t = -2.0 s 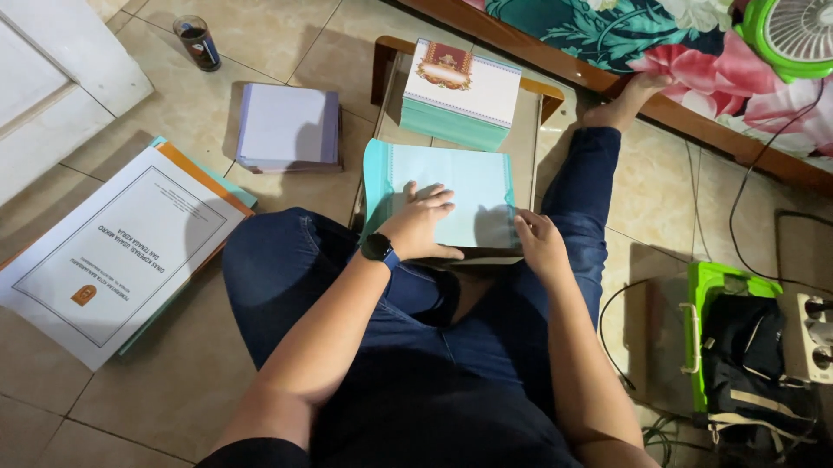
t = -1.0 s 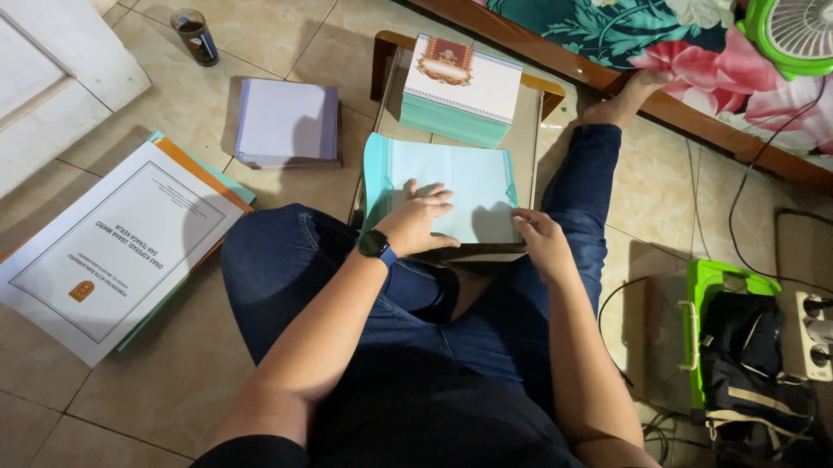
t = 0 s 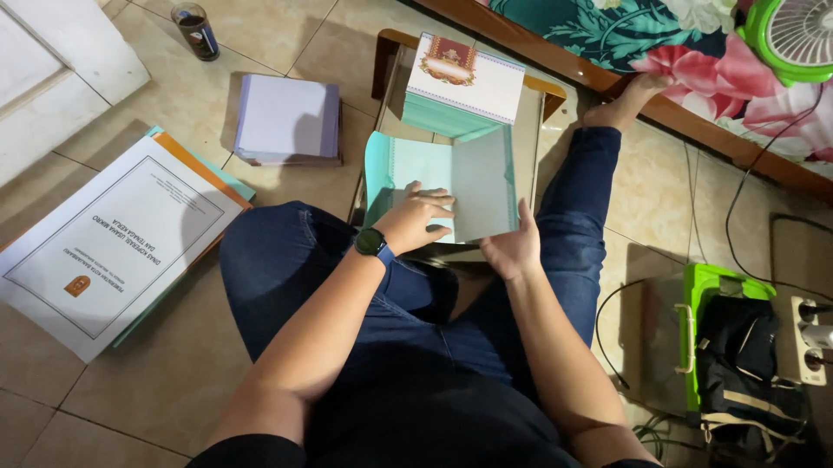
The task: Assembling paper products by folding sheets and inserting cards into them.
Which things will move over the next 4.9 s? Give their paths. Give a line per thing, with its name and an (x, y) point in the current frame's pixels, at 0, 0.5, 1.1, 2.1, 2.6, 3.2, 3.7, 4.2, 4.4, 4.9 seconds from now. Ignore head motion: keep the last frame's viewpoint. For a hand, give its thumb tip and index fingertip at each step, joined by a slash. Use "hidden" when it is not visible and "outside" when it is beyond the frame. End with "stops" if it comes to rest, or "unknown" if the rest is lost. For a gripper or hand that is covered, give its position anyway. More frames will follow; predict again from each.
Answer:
teal and white invitation sheet: (449, 189) (416, 196) (418, 188) (417, 191) (418, 189) (411, 209) (410, 216) (444, 183) (434, 190) (424, 207)
left hand: (451, 229)/(456, 218) (434, 163)/(445, 141) (436, 197)/(434, 169) (434, 198)/(433, 171) (434, 204)/(442, 182) (447, 221)/(446, 183) (433, 182)/(431, 172) (408, 172)/(402, 159) (410, 180)/(393, 140) (436, 186)/(431, 155)
right hand: (527, 193)/(496, 200) (444, 229)/(450, 202) (447, 220)/(451, 186) (444, 184)/(454, 154) (503, 198)/(505, 170) (526, 186)/(507, 170) (525, 189)/(505, 174) (476, 211)/(482, 185) (474, 214)/(478, 188) (458, 218)/(451, 214)

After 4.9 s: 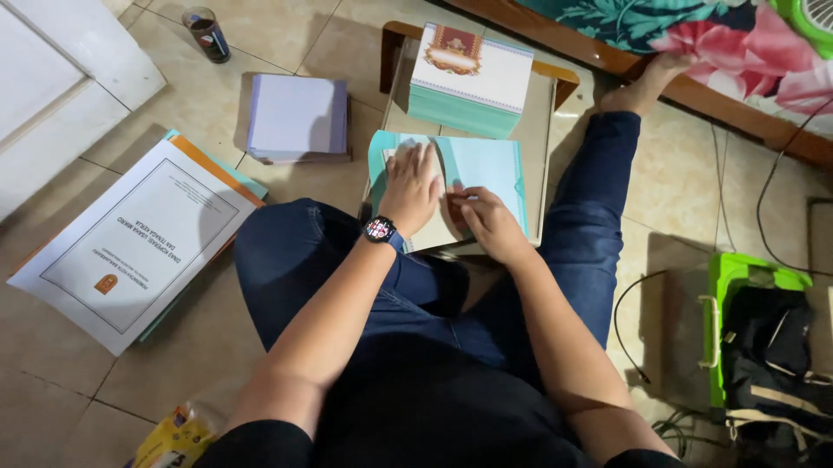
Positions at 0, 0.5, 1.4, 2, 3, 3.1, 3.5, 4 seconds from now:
left hand: (439, 176)/(433, 144) (447, 191)/(438, 160) (446, 192)/(440, 162) (437, 195)/(465, 190) (448, 187)/(449, 152) (447, 185)/(437, 159) (432, 180)/(426, 151) (434, 179)/(429, 149)
right hand: (461, 209)/(455, 205) (455, 169)/(442, 140) (457, 187)/(444, 156) (496, 194)/(482, 184) (469, 212)/(455, 200) (473, 208)/(459, 188) (446, 178)/(439, 147) (469, 226)/(457, 194)

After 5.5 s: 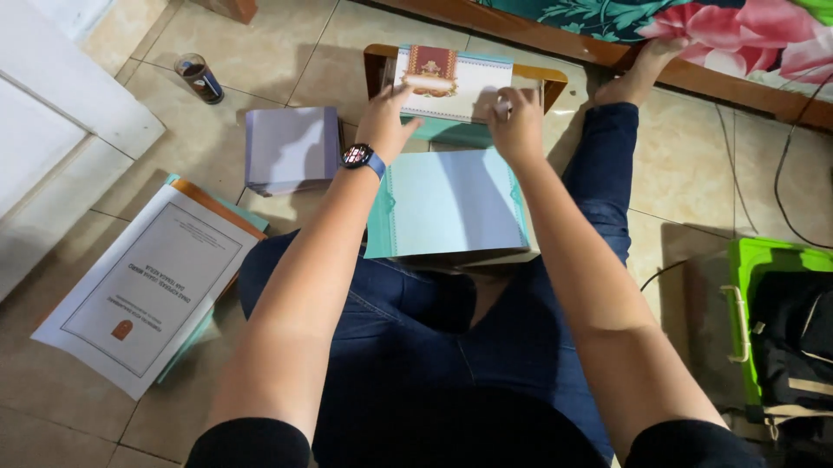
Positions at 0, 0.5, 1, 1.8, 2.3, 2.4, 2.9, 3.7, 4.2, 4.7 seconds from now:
teal and white invitation sheet: (446, 203) (446, 203) (446, 203) (433, 205) (423, 202) (403, 202) (398, 209) (398, 206) (401, 204) (411, 207)
left hand: (417, 121)/(415, 87) (421, 107)/(411, 84) (429, 140)/(416, 108) (468, 251)/(456, 206) (452, 225)/(453, 203) (449, 224)/(456, 199) (432, 219)/(432, 196) (433, 215)/(433, 185) (431, 213)/(433, 184) (435, 214)/(460, 196)
right hand: (492, 111)/(500, 93) (486, 122)/(500, 98) (498, 134)/(520, 107) (504, 210)/(519, 198) (519, 196)/(503, 184) (501, 206)/(467, 189) (451, 234)/(444, 212) (449, 229)/(445, 194) (443, 186)/(439, 155) (476, 229)/(483, 183)

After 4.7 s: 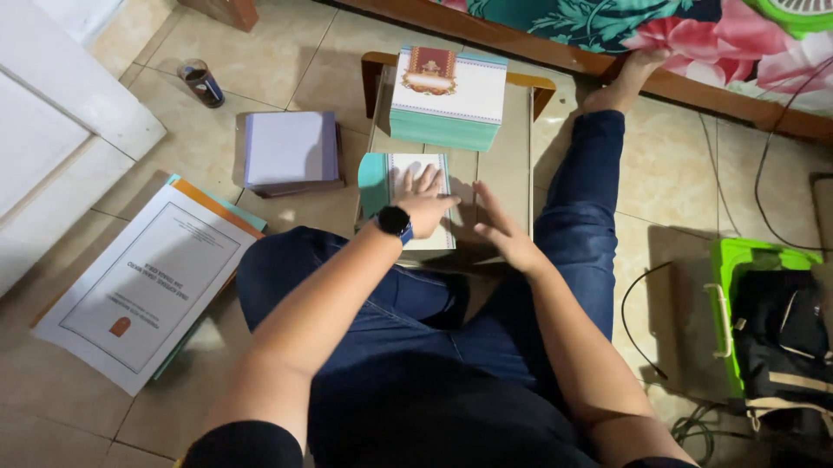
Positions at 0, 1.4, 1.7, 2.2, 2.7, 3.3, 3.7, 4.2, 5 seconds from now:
left hand: (433, 211)/(457, 194) (427, 199)/(428, 182) (434, 204)/(430, 178) (428, 203)/(423, 176) (418, 206)/(434, 181) (413, 203)/(441, 197) (412, 196)/(427, 189) (430, 200)/(425, 172) (441, 247)/(434, 201)
right hand: (473, 225)/(479, 181) (440, 220)/(447, 192) (448, 221)/(434, 199) (443, 194)/(429, 164) (473, 209)/(468, 181) (470, 201)/(472, 182) (447, 227)/(433, 209) (435, 201)/(425, 172) (452, 245)/(439, 210)

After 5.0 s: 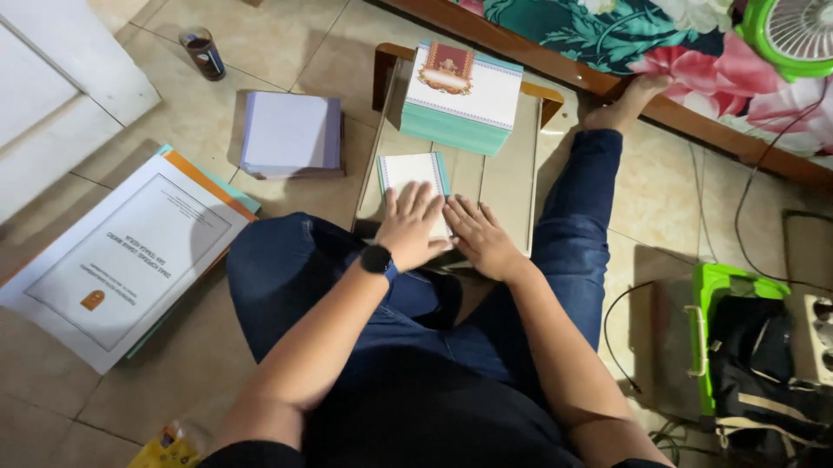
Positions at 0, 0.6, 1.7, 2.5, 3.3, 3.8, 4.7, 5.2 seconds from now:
teal and white invitation sheet: (416, 203) (463, 180) (462, 82) hidden hidden hidden hidden hidden
stack of folded teal invitations: (461, 99) (461, 99) (459, 90) (461, 104) (444, 141) (446, 114) (476, 154) (483, 157)
left hand: (443, 243)/(440, 197) (420, 180)/(425, 179) (433, 61)/(396, 74) (442, 102)/(415, 68) (410, 174)/(393, 121) (435, 141)/(387, 77) (464, 175)/(430, 116) (458, 170)/(430, 117)
right hand: (454, 243)/(445, 206) (489, 206)/(500, 175) (519, 102)/(505, 111) (490, 132)/(492, 110) (438, 186)/(438, 89) (468, 156)/(487, 102) (459, 206)/(471, 201) (479, 208)/(480, 187)

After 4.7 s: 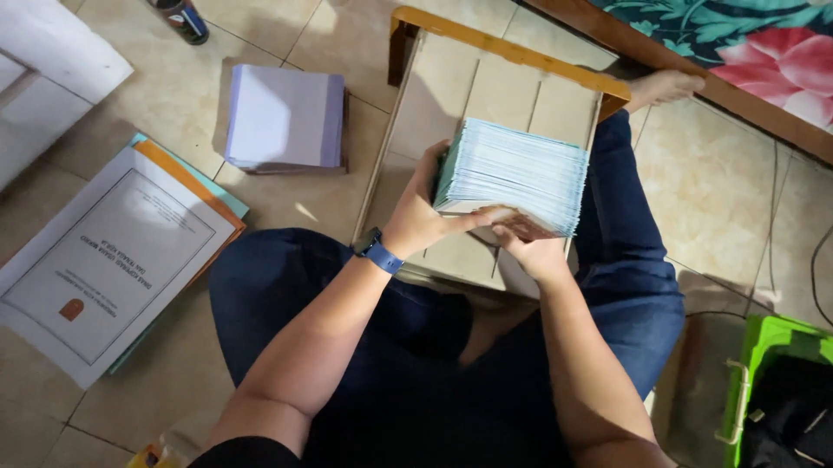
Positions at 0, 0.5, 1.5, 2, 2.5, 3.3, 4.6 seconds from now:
stack of folded teal invitations: (513, 179) (526, 179) (509, 190) (408, 116) (190, 188) (201, 214) (167, 204)
stack of purple-edged cards: (285, 118) (285, 118) (285, 118) (285, 118) (285, 118) (285, 118) (312, 102)
left hand: (495, 221)/(458, 143) (489, 213)/(459, 144) (485, 224)/(459, 143) (343, 203)/(290, 164) (155, 205)/(154, 230) (80, 226)/(108, 238) (229, 96)/(246, 119)
right hand: (487, 233)/(502, 226) (511, 230)/(514, 205) (488, 241)/(489, 224) (390, 215)/(399, 163) (180, 203)/(193, 189) (160, 212)/(201, 178) (344, 127)/(348, 92)

